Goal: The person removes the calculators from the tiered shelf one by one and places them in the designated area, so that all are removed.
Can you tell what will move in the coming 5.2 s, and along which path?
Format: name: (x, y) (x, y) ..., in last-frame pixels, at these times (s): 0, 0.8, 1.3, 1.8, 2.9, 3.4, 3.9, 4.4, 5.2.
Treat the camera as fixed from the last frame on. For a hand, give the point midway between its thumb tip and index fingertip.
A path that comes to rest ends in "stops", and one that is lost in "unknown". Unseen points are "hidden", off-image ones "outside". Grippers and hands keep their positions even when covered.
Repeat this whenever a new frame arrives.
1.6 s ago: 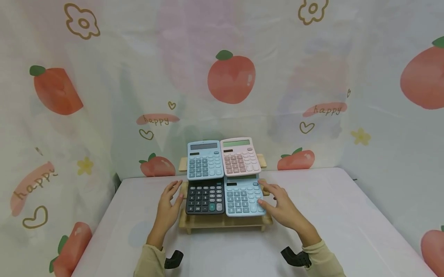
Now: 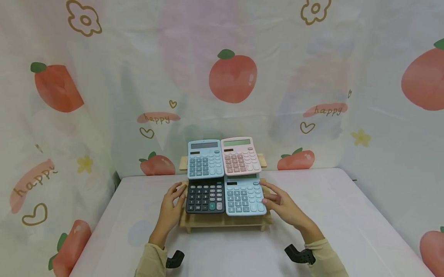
light blue calculator: (244, 195) (247, 196) (251, 196) (256, 197) (279, 194) (290, 188) (294, 184) (292, 185) (287, 191)
right hand: (268, 190) (271, 191) (274, 191) (279, 191) (301, 184) (312, 180) (319, 179) (317, 182) (310, 189)

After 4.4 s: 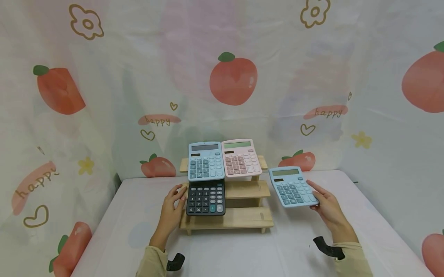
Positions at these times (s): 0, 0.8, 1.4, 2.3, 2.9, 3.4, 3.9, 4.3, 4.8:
light blue calculator: (293, 187) (288, 193) (286, 197) stops
right hand: (317, 184) (311, 191) (309, 194) (310, 193) (313, 191) (313, 190) (314, 190) (312, 187) (304, 182)

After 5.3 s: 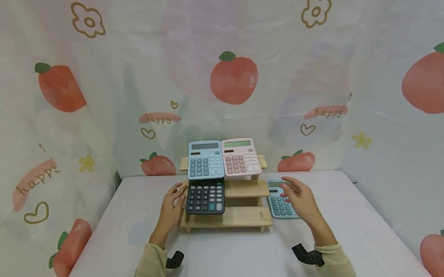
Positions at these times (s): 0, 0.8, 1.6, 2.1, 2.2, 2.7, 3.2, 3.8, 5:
black calculator: (205, 196) (205, 196) (205, 196) (205, 196) (206, 196) (207, 196) (215, 199) (226, 202) (263, 196)
right hand: (289, 181) (253, 193) (233, 192) (231, 192) (231, 191) (232, 193) (240, 196) (251, 196) (287, 191)

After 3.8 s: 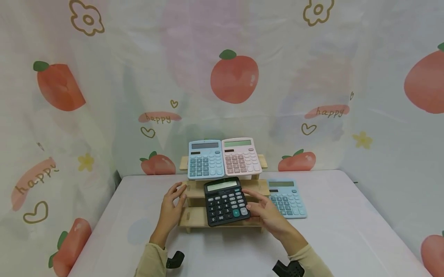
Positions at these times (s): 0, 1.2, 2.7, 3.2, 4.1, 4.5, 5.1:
black calculator: (226, 202) (263, 196) (297, 183) (305, 180) (317, 188) (318, 194) (319, 196)
right hand: (251, 196) (288, 191) (323, 179) (333, 178) (344, 191) (346, 196) (348, 199)

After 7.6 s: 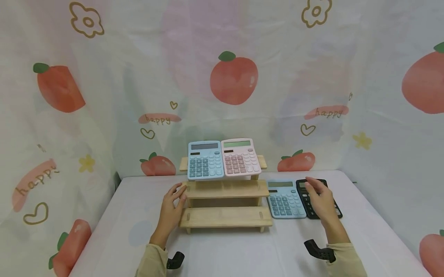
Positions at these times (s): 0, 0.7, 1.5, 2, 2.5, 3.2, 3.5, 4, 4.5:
pink calculator: (241, 157) (241, 157) (241, 157) (241, 157) (241, 157) (241, 158) (243, 157) (248, 160) (254, 164)
right hand: (315, 179) (298, 176) (274, 168) (266, 165) (262, 164) (263, 164) (264, 165) (271, 167) (276, 171)

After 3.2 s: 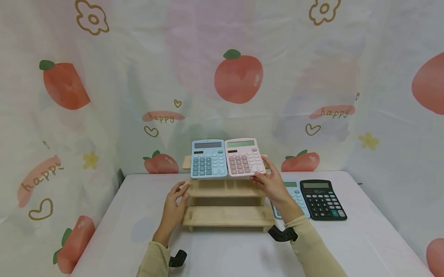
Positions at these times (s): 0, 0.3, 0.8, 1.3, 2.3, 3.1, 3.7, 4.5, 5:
pink calculator: (245, 157) (246, 157) (252, 159) (257, 164) (269, 176) (283, 189) (293, 194) (301, 204) (304, 213)
right hand: (267, 164) (268, 165) (275, 168) (280, 171) (293, 184) (308, 198) (318, 202) (326, 213) (329, 222)

